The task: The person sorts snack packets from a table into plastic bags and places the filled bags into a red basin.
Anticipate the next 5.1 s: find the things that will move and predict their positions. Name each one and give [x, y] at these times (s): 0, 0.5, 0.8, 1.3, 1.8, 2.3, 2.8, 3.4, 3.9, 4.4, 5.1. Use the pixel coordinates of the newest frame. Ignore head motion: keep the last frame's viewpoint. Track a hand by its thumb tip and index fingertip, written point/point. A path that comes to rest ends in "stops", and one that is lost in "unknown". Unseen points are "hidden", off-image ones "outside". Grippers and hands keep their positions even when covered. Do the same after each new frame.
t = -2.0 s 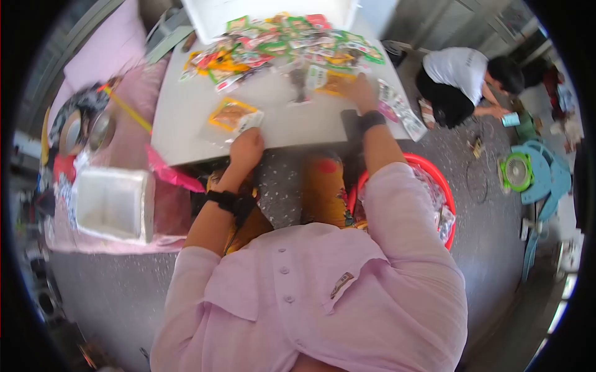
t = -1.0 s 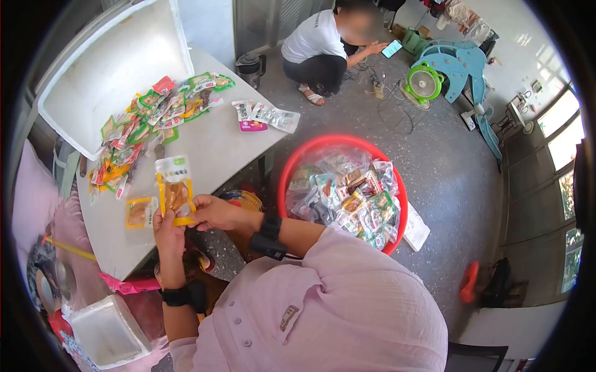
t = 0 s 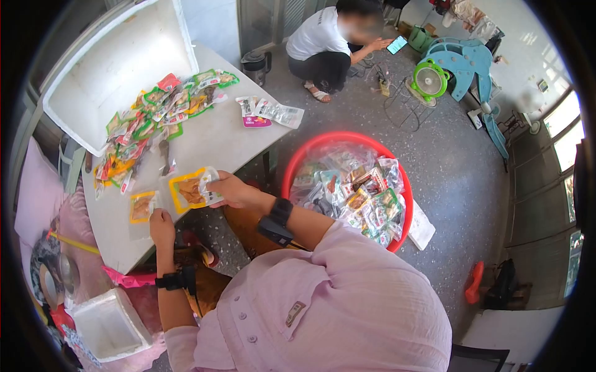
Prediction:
clear plastic bag with yellow snacks: [143, 210] [143, 212] [140, 215] [133, 225] [133, 223] [134, 218] [136, 223] [136, 232] stops
yellow snack packet: [195, 190] [176, 199] [150, 209] [145, 222] [137, 225] [138, 220] [139, 225] [138, 232] [138, 232] [139, 234] hidden
yellow snack packet: hidden hidden hidden [180, 117] [180, 117] [189, 108] [181, 150] [174, 220] [161, 239] [187, 208] [161, 214]
left hand: [164, 212]/[164, 213] [164, 209]/[162, 208] [170, 212]/[167, 209] [164, 216]/[162, 214] [161, 217]/[161, 219] [164, 216]/[163, 219] [165, 216]/[160, 214] [182, 208]/[178, 195] [176, 223]/[174, 209] [170, 215]/[159, 210] [159, 215]/[159, 214]
right hand: [206, 185]/[200, 180] [180, 193]/[175, 189] [165, 209]/[161, 204] [164, 208]/[161, 210] [169, 186]/[169, 187] [193, 112]/[193, 108] [210, 140]/[207, 136] [199, 191]/[194, 190] [208, 206]/[199, 233] [209, 188]/[204, 179] [171, 197]/[165, 189]

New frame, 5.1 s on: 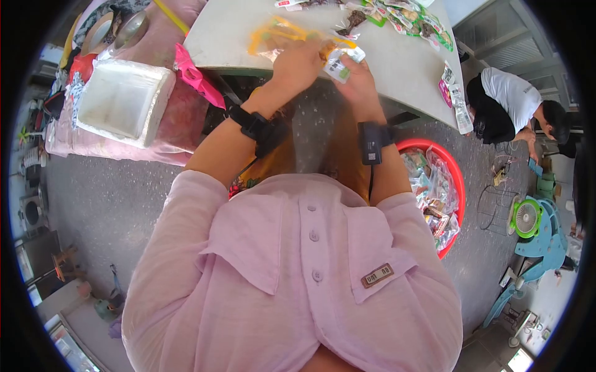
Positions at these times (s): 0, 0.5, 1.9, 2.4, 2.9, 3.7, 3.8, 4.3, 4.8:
clear plastic bag with yellow snacks: [277, 41] [273, 41] [367, 153] [459, 218] [439, 227] hidden hidden hidden [438, 222]
yellow snack packet: [334, 56] [296, 45] hidden hidden hidden hidden hidden hidden hidden
left hand: [315, 54]/[313, 53] [313, 66]/[311, 64] [342, 97]/[344, 97] [324, 112]/[325, 107] [294, 95]/[295, 92] [142, 113]/[142, 113] [137, 112]/[139, 112] [130, 108]/[131, 112] [244, 69]/[239, 74]
right hand: [343, 56]/[343, 44] [320, 63]/[317, 62] [363, 129]/[368, 117] [468, 222]/[467, 218] [429, 212]/[431, 212] [366, 112]/[365, 109] [368, 113]/[366, 110] [363, 111]/[361, 109] [297, 71]/[295, 66]

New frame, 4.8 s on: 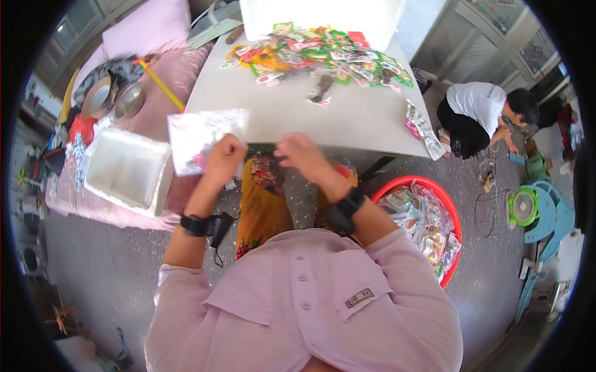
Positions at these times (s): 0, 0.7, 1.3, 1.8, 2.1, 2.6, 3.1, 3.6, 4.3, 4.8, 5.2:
clear plastic bag: [205, 139] [266, 155] [243, 90] [250, 114] [244, 114] [250, 119] [254, 121] [259, 117] [286, 115] [294, 110] [292, 109]
clear packet of dark meat: [323, 86] [323, 86] [323, 86] [324, 87] [324, 87] [316, 131] [295, 126] [284, 117] hidden hidden hidden
left hand: [242, 147]/[238, 151] [282, 145]/[278, 147] [261, 105]/[259, 104] [277, 120]/[275, 119] [277, 120]/[275, 119] [282, 124]/[281, 124] [289, 131]/[287, 129] [294, 127]/[294, 126] [298, 85]/[292, 77] [292, 76]/[291, 74] [300, 61]/[298, 60]
right hand: [285, 144]/[282, 139] [291, 139]/[290, 143] [277, 113]/[278, 114] [328, 84]/[337, 83] [331, 91]/[330, 93] [328, 123]/[327, 125] [314, 121]/[316, 124] [312, 121]/[314, 122] [320, 119]/[319, 114] [322, 121]/[322, 115] [322, 120]/[324, 115]

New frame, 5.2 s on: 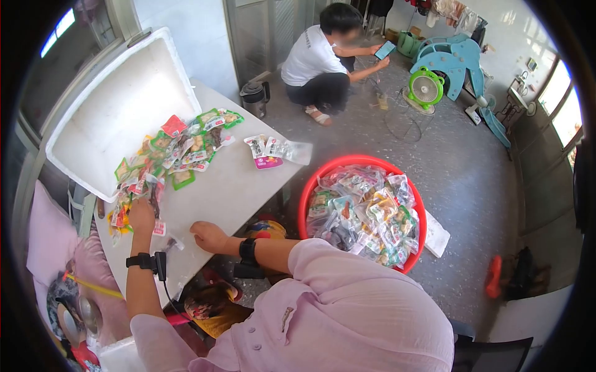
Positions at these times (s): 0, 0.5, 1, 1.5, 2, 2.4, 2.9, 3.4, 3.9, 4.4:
clear plastic bag: [173, 249] [162, 278] [162, 278] [164, 278] [163, 272] [163, 272] [163, 272] [163, 272] [166, 269] [165, 280]
clear packet of dark meat: [155, 206] [169, 217] [206, 216] [226, 204] [222, 236] [229, 232] [220, 244] [236, 218] [212, 215] [185, 251]
left hand: [147, 204]/[144, 205] [158, 229]/[161, 228] [200, 247]/[201, 247] [186, 251]/[174, 251] [180, 257]/[193, 249] [192, 254]/[183, 244] [205, 253]/[210, 250] [189, 239]/[180, 241] [191, 252]/[190, 253] [196, 263]/[193, 263]
right hand: [198, 235]/[195, 232] [201, 223]/[192, 226] [218, 232]/[216, 229] [230, 218]/[227, 213] [233, 253]/[226, 255] [236, 237]/[228, 236] [239, 228]/[233, 223] [241, 211]/[240, 209] [220, 218]/[221, 215] [200, 254]/[198, 255]

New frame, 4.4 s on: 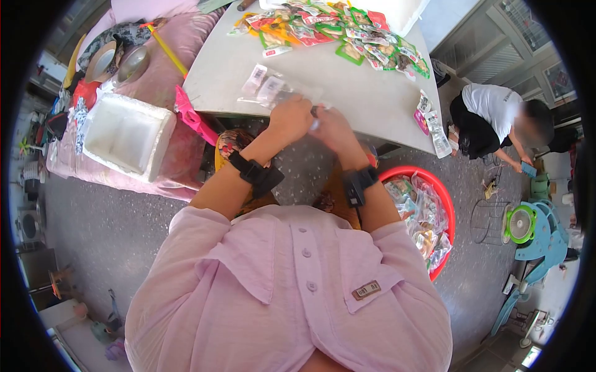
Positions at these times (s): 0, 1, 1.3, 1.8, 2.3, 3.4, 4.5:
clear plastic bag: [270, 91] [273, 82] [268, 84] [262, 89] [260, 94] [261, 99] [373, 192]
clear packet of dark meat: [404, 64] [403, 67] [399, 67] [356, 116] [322, 124] [275, 97] hidden
left hand: [309, 111]/[305, 109] [306, 109]/[300, 99] [300, 115]/[297, 105] [287, 113]/[287, 109] [285, 113]/[282, 112] [276, 135]/[281, 117] [344, 154]/[351, 139]
right hand: [317, 111]/[313, 109] [401, 78]/[406, 78] [399, 77]/[404, 75] [386, 130]/[385, 124] [350, 132]/[350, 128] [311, 115]/[310, 112] [379, 191]/[382, 182]

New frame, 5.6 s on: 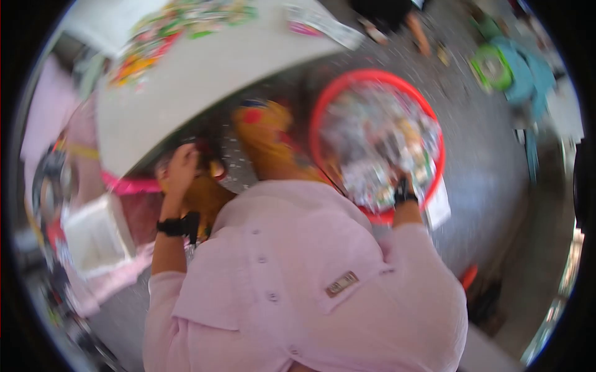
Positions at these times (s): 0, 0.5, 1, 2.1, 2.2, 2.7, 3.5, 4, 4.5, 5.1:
clear plastic bag: [393, 152] [375, 133] hidden hidden hidden hidden hidden hidden hidden hidden
clear plastic bag: hidden hidden hidden [114, 207] [126, 194] [121, 149] [140, 126] [146, 123] [148, 120] [138, 123]
green snack packet: hidden hidden hidden hidden hidden [189, 24] [214, 14] [180, 79] [162, 95] [124, 116]
left hand: [194, 152]/[192, 146] [118, 169]/[113, 164] [113, 235]/[114, 236] [134, 191]/[135, 192] [150, 178]/[150, 181] [116, 161]/[112, 165] [164, 118]/[164, 121] [170, 106]/[171, 109] [174, 102]/[173, 104] [162, 101]/[163, 102]
right hand: [398, 166]/[394, 167] [384, 153]/[388, 145] [337, 87]/[339, 80] [138, 176]/[141, 174] [140, 175]/[145, 176] [143, 126]/[149, 126] [221, 10]/[225, 8] [212, 64]/[209, 61] [191, 106]/[188, 101] [179, 75]/[183, 77]

